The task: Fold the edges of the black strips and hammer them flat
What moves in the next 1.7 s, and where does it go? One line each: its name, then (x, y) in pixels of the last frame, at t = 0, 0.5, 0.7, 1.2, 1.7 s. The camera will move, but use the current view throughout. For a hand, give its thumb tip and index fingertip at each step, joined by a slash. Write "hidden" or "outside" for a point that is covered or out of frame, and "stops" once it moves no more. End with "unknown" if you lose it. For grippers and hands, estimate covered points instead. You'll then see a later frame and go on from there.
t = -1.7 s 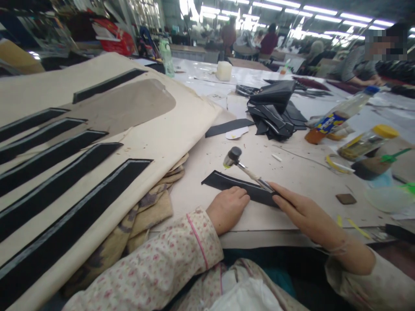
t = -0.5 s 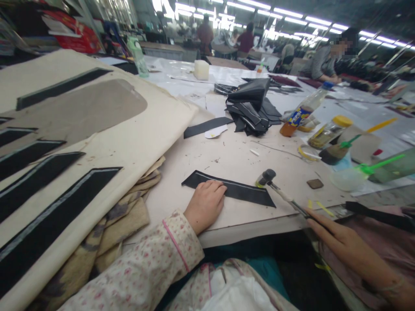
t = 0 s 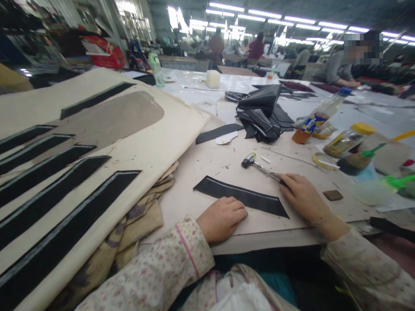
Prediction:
small hammer with black grip: (280, 180) (288, 166) stops
black strip with angled ends: (242, 196) (240, 186) (251, 142) hidden hidden
left hand: (242, 218)/(246, 217) (240, 219)/(244, 219) (239, 219)/(244, 219) (244, 220)/(244, 214) (216, 168)/(222, 164)
right hand: (279, 186)/(276, 176) (270, 190)/(258, 187) (279, 148)/(270, 147) (244, 135)/(240, 135) (221, 169)/(218, 170)

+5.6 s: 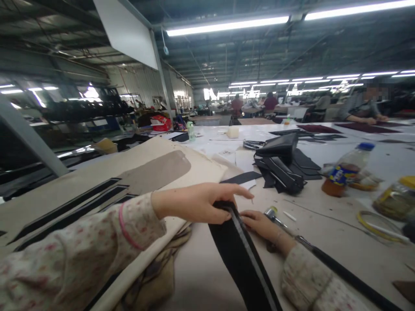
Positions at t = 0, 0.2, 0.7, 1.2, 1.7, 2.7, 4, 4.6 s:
black strip with angled ends: (243, 263) (258, 310) (252, 282) (268, 300) (270, 300) (270, 305) outside (270, 265)
left hand: (226, 218)/(255, 201) (231, 259)/(257, 247) (226, 224)/(233, 214) (238, 235)/(242, 221) (231, 231)/(237, 228) (227, 237)/(233, 232) (237, 237)/(241, 237) (223, 257)/(232, 247)
right hand: (241, 218)/(236, 219) (243, 220)/(237, 219) (264, 210)/(259, 208) (248, 240)/(239, 215) (246, 236)/(236, 226) (249, 237)/(243, 239) (245, 249)/(242, 230) (288, 267)/(268, 247)

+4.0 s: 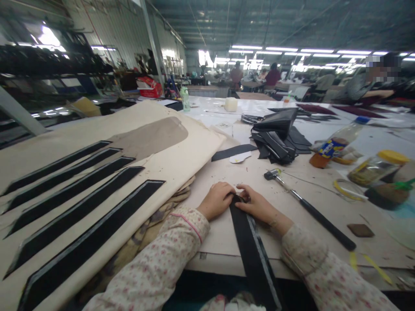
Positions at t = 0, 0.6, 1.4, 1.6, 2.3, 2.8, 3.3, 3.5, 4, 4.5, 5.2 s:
black strip with angled ends: (250, 249) (258, 215) (259, 218) (259, 218) (256, 217) (253, 217) (253, 218) (255, 216) (256, 218) (258, 218) (260, 219)
left hand: (231, 196)/(235, 196) (219, 210)/(227, 204) (217, 204)/(222, 205) (218, 204)/(221, 206) (218, 211)/(220, 212) (227, 212)/(228, 212) (231, 213)/(240, 214) (237, 215)/(238, 218) (242, 214)/(245, 212) (247, 217)/(253, 216) (255, 215)/(257, 216)
right hand: (238, 205)/(236, 191) (272, 217)/(257, 204) (232, 206)/(225, 206) (232, 207)/(225, 208) (237, 212)/(227, 210) (247, 210)/(237, 206) (251, 212)/(241, 210) (251, 214)/(241, 212) (265, 211)/(256, 208) (267, 213)/(257, 213) (279, 213)/(269, 211)

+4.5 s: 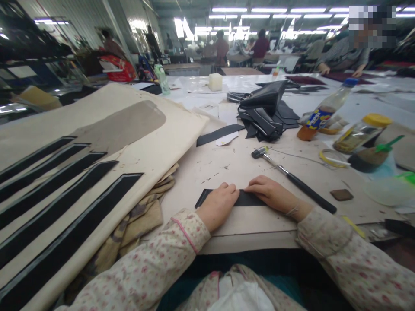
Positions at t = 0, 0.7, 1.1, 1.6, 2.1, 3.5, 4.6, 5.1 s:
black strip with angled ends: (245, 198) (247, 198) (246, 197) (247, 197) (238, 224) (236, 226) (238, 229) (239, 230)
left hand: (233, 198)/(240, 196) (242, 196)/(245, 196) (247, 198)/(252, 193) (244, 197)/(246, 193) (225, 219)/(232, 213) (235, 179)/(238, 181) (232, 180)/(234, 178) (228, 179)/(232, 182)
right hand: (254, 192)/(244, 193) (265, 190)/(256, 189) (266, 192)/(255, 192) (274, 193)/(266, 178) (259, 182)/(251, 168) (246, 177)/(239, 179) (242, 180)/(234, 178) (242, 182)/(233, 180)

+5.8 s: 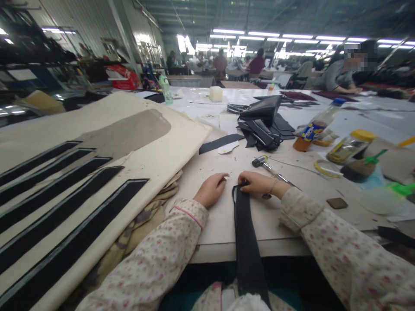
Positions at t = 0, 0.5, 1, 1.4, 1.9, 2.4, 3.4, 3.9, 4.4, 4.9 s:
small hammer with black grip: (285, 181) (285, 181) (285, 181) (285, 181) (285, 181) (285, 181) (285, 181) (294, 185) (322, 227) (321, 226)
black strip with angled ends: (246, 240) (261, 218) (247, 204) (241, 192) (234, 192) (234, 193) (236, 194) (235, 192) stops
left hand: (225, 183)/(229, 176) (254, 200)/(245, 185) (249, 208)/(251, 189) (244, 186)/(251, 184) (255, 201)/(257, 200) (254, 198)/(260, 197) (267, 206)/(271, 202) (264, 205)/(269, 202) (257, 202)/(263, 199) (256, 204)/(257, 204)
right hand: (243, 189)/(239, 186) (263, 176)/(260, 175) (285, 184)/(279, 183) (272, 206)/(267, 198) (275, 197)/(269, 197) (277, 202)/(274, 204) (283, 207)/(272, 203) (297, 192)/(294, 184) (336, 243)/(322, 222) (325, 244)/(314, 221)

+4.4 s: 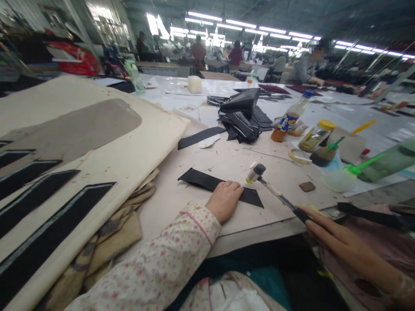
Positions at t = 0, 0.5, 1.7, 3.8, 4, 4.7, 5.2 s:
small hammer with black grip: (297, 212) (296, 211) (311, 227) (263, 187) (263, 187) (271, 193) (276, 196)
black strip with angled ends: (222, 187) (222, 185) (223, 183) (234, 192) (229, 188) (232, 189) (228, 190)
right hand: (308, 224)/(297, 206) (299, 226)/(290, 207) (320, 250)/(308, 227) unknown

